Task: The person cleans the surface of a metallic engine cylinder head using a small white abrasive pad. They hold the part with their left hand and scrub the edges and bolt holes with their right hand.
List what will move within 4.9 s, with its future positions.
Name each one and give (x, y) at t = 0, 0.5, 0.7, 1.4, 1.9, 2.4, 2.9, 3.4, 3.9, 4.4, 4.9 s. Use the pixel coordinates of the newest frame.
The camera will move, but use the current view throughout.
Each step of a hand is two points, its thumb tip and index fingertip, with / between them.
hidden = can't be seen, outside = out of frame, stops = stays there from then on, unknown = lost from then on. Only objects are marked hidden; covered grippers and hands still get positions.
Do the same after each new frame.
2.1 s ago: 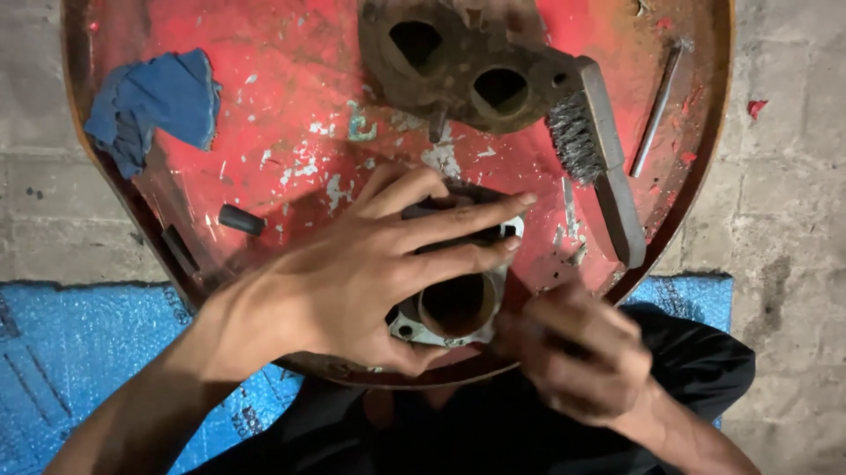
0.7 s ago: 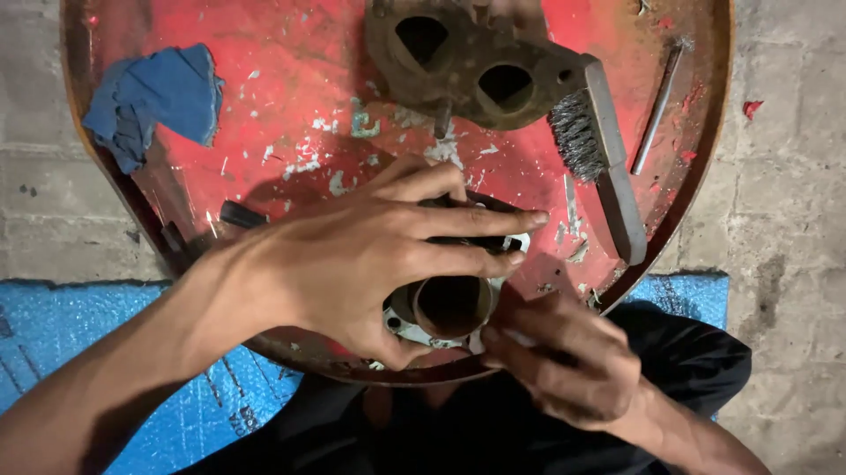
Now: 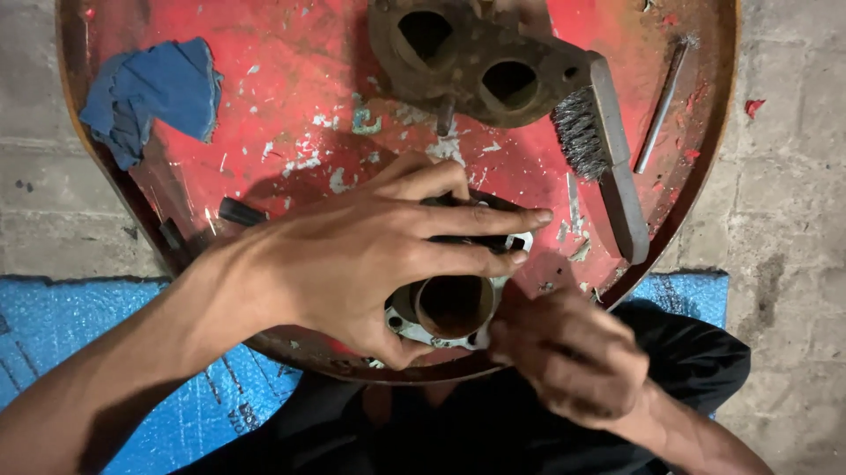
metal engine cylinder block: (455, 277) (456, 279) (461, 270) (464, 264) stops
flat silver scraper blade: (500, 338) (504, 338) (504, 335) (522, 339) (526, 345) (514, 334) (520, 344) (517, 351) (519, 341) (519, 346) (522, 339)
left hand: (414, 357)/(504, 276) (423, 354)/(509, 274) (447, 372)/(527, 233) (501, 353)/(524, 221) (497, 362)/(525, 224) (496, 348)/(525, 228) (496, 347)/(525, 229) (488, 353)/(524, 229) (493, 343)/(522, 234) (492, 349)/(520, 229) (498, 341)/(524, 230)
right hand: (497, 351)/(493, 345) (500, 346)/(500, 330) (503, 345)/(500, 328) (514, 355)/(525, 318) (534, 335)/(535, 348) (526, 326)/(523, 346) (528, 333)/(523, 355) (520, 339)/(517, 363) (525, 333)/(518, 349) (523, 334)/(521, 357) (531, 329)/(524, 346)

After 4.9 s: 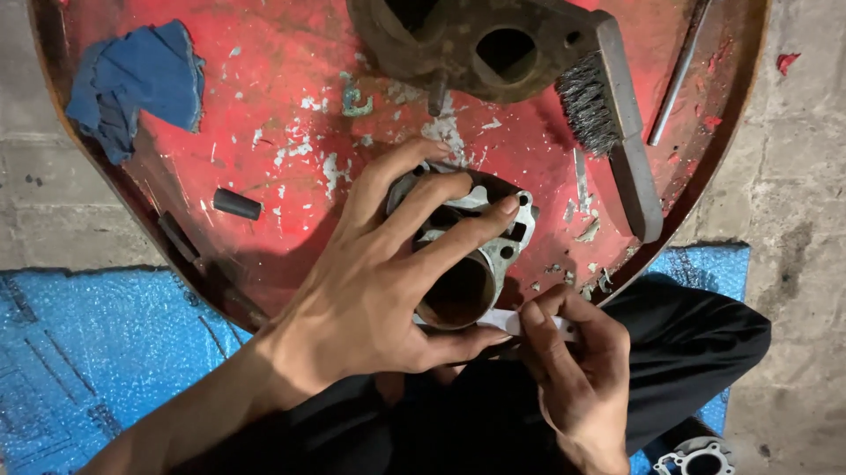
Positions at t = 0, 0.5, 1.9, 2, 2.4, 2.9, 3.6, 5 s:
flat silver scraper blade: (525, 325) (528, 330) (502, 328) (497, 327) (497, 322) (496, 322) (500, 315) (527, 323)
left hand: (496, 329)/(519, 212) (501, 341)/(516, 212) (482, 344)/(514, 220) (487, 347)/(509, 210) (483, 337)/(501, 202) (487, 332)/(497, 205) (489, 324)/(502, 207) (474, 361)/(504, 214)
right hand: (534, 313)/(528, 331) (533, 320)/(527, 341) (506, 329)/(503, 349) (505, 327)/(502, 348) (509, 319)/(502, 350) (508, 319)/(509, 350) (513, 310)/(508, 342) (525, 331)/(539, 339)

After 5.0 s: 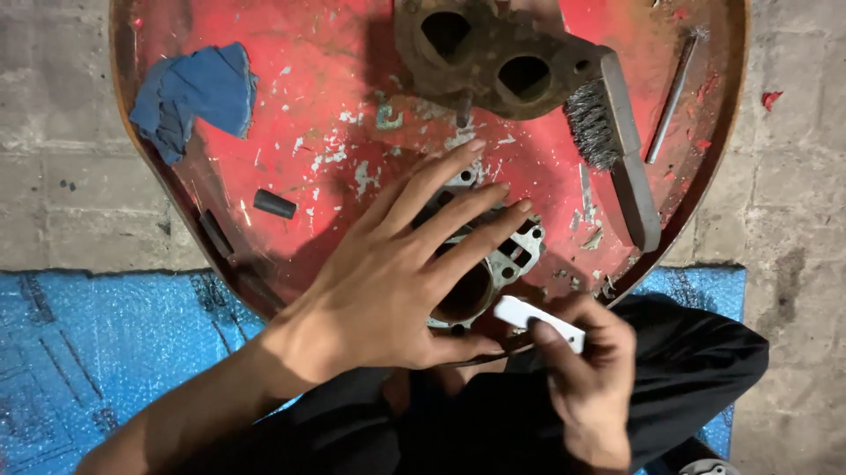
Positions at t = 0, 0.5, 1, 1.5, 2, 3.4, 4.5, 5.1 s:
metal engine cylinder block: (471, 251) (474, 247) (474, 246) (477, 250) (479, 251) (480, 232) (483, 224) (481, 223)
flat silver scraper blade: (539, 323) (519, 325) (531, 319) (526, 325) (530, 319) (528, 311) (546, 293) (552, 291)
left hand: (492, 350)/(523, 213) (500, 341)/(524, 213) (502, 327)/(528, 210) (499, 342)/(537, 213) (505, 325)/(529, 220) (494, 325)/(519, 214) (512, 295)/(512, 225) (510, 292)/(511, 238)
right hand: (537, 331)/(550, 338) (529, 323)/(535, 351) (547, 306)/(515, 300) (533, 306)/(504, 320) (536, 299)/(511, 311) (529, 305)/(515, 322) (536, 288)/(520, 309) (541, 289)/(533, 321)

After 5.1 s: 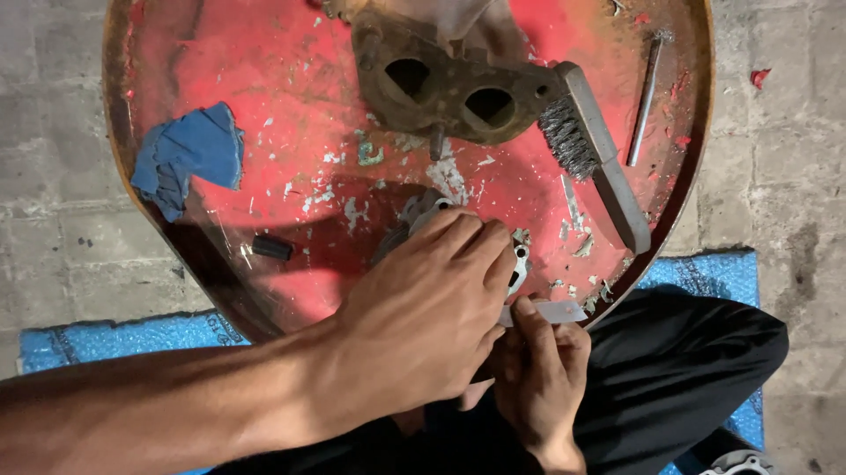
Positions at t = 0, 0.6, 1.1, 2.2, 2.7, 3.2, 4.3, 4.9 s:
flat silver scraper blade: (542, 313) (545, 308) (546, 303) (572, 302) (541, 309) (547, 303) (545, 293) (546, 291)
left hand: (494, 326)/(490, 273) (497, 320)/(487, 280) (476, 370)/(476, 296) (509, 328)/(502, 251) (497, 331)/(499, 247) (492, 316)/(482, 284) (504, 324)/(483, 276) (504, 318)/(494, 276)
right hand: (532, 311)/(526, 345) (535, 306)/(524, 342) (539, 301)/(531, 342) (576, 295)/(569, 313) (533, 305)/(523, 325) (532, 298)/(525, 330) (555, 293)/(552, 317) (557, 288)/(545, 314)

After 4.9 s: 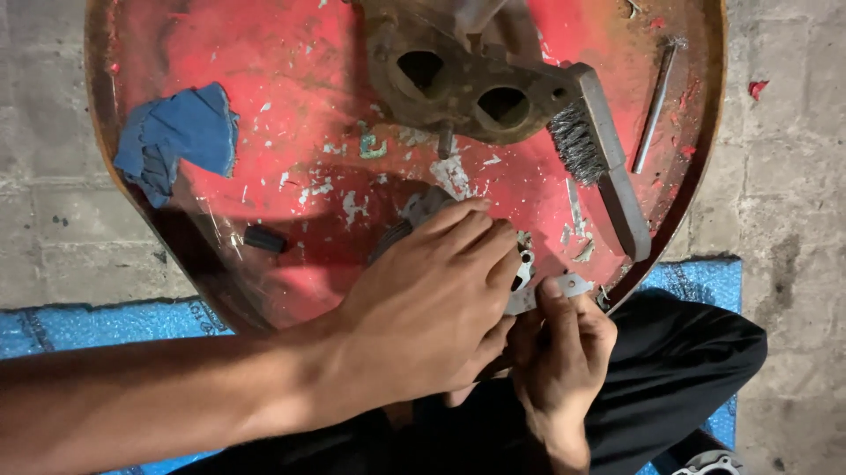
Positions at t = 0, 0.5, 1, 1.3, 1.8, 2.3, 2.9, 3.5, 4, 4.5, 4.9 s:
metal engine cylinder block: (459, 260) (450, 258) (449, 257) (451, 257) (463, 272) (457, 269) (441, 274) (427, 273) (424, 272) stops
flat silver scraper blade: (546, 292) (544, 286) (548, 282) (550, 282) (575, 298) (585, 310) (487, 330) (488, 329) (486, 322) (488, 317) (485, 314)
left hand: (506, 320)/(498, 276) (498, 327)/(487, 298) (491, 311)/(493, 282) (495, 309)/(496, 281) (515, 367)/(516, 191) (421, 326)/(493, 233) (483, 400)/(448, 212) (465, 355)/(446, 220) (464, 347)/(445, 225) (456, 346)/(445, 226) (455, 341)/(443, 226)
right hand: (558, 290)/(544, 315) (553, 285)/(537, 307) (551, 281)/(530, 316) (561, 279)/(535, 306) (598, 296)/(563, 277) (622, 340)/(593, 298) (493, 343)/(486, 329) (513, 333)/(483, 325) (510, 321)/(472, 318) (517, 312)/(476, 315) (519, 307)/(474, 312)

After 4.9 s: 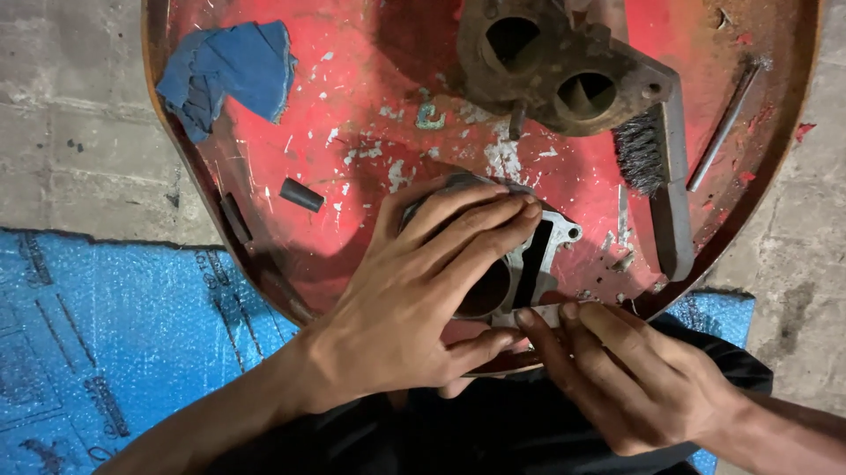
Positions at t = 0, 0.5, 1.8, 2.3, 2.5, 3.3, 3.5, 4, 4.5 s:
metal engine cylinder block: (497, 259) (499, 257) (497, 262) (504, 278) (512, 281) (522, 273) (520, 268) stops
left hand: (515, 339)/(536, 218) (512, 338)/(539, 216) (525, 344)/(540, 224) (524, 349)/(553, 231) (534, 353)/(556, 230) (527, 337)/(559, 223) (544, 352)/(557, 219) (534, 344)/(553, 212) (555, 346)/(552, 218)
right hand: (578, 314)/(533, 312) (577, 312)/(534, 310) (569, 326)/(531, 312) (622, 321)/(618, 302) (609, 313)/(594, 331) (579, 299)/(572, 331) (579, 309)/(579, 322) (580, 307)/(580, 345) (579, 295)/(581, 341)

